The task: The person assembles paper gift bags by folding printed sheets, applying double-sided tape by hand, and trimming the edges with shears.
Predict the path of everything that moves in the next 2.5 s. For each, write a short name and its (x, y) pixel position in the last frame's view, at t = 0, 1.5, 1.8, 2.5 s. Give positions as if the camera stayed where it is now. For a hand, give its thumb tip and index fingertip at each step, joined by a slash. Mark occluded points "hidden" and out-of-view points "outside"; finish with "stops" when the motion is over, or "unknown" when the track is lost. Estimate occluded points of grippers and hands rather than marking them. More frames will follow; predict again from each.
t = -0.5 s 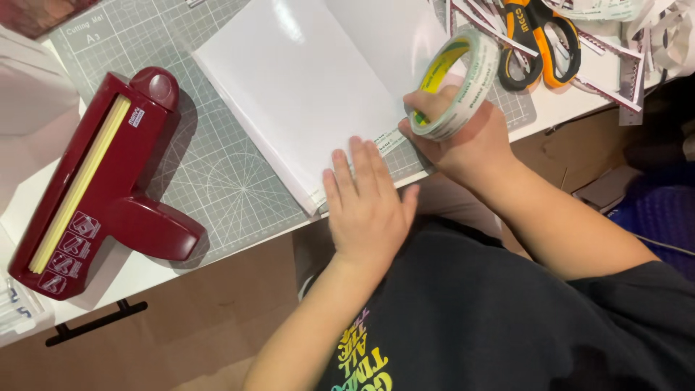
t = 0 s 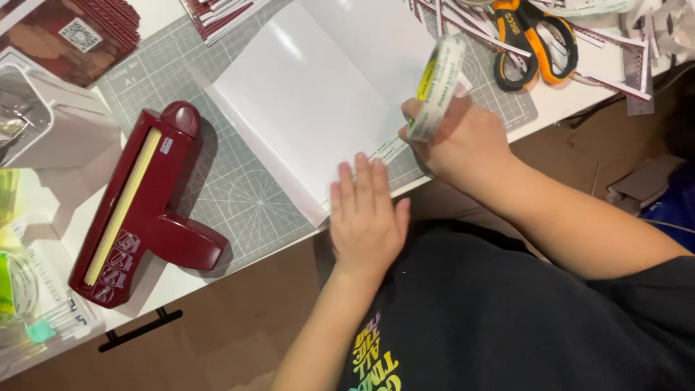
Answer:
roll of double-sided tape: (437, 88) (365, 109) (362, 115) (358, 128)
orange and black shears: (523, 29) hidden hidden (490, 218)
left hand: (412, 201)/(378, 161) (377, 146)/(366, 143) (379, 146)/(370, 148) (384, 155)/(377, 159)

